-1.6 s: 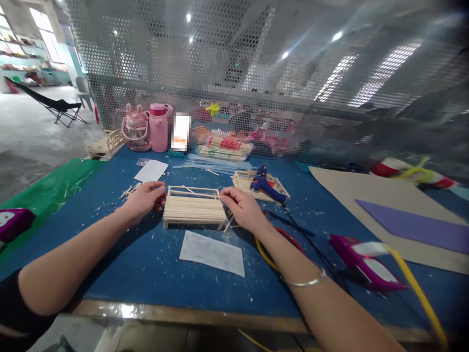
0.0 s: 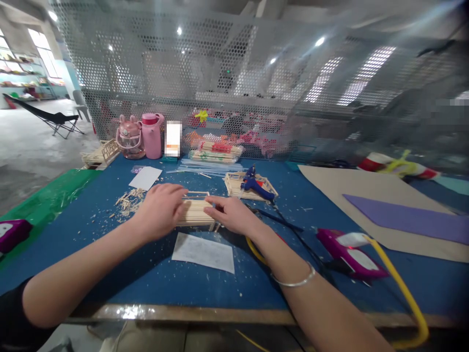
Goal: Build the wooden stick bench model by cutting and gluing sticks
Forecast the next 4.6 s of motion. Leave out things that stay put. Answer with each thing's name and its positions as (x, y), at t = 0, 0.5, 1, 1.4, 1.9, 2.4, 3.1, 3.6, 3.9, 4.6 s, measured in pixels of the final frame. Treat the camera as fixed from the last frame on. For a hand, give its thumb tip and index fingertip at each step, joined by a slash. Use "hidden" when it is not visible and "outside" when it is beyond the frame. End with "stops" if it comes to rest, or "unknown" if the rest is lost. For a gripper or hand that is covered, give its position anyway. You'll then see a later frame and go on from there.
left hand: (183, 204)/(189, 195) (199, 221)/(193, 199) (197, 220)/(195, 202) (197, 221)/(193, 202) (198, 219)/(194, 203) (147, 173)/(151, 183) (165, 199)/(158, 211) (158, 199)/(165, 201) (166, 201)/(162, 208) (149, 189)/(149, 197)
right hand: (205, 207)/(202, 203) (205, 208)/(203, 202) (208, 213)/(208, 201) (207, 215)/(206, 201) (201, 220)/(206, 192) (188, 228)/(187, 202) (193, 218)/(188, 205) stops

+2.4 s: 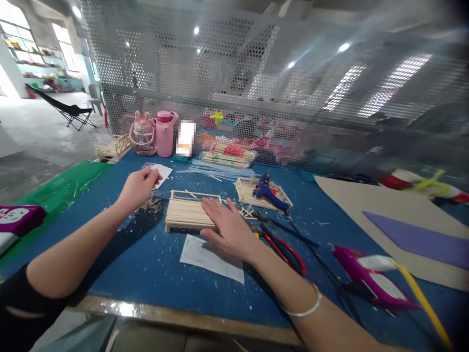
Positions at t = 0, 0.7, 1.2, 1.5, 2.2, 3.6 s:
left hand: (161, 171)/(164, 181) (177, 199)/(168, 211) (169, 198)/(175, 201) (176, 201)/(172, 208) (161, 188)/(159, 196) (161, 199)/(171, 193)
right hand: (199, 232)/(199, 204) (205, 222)/(199, 207) stops

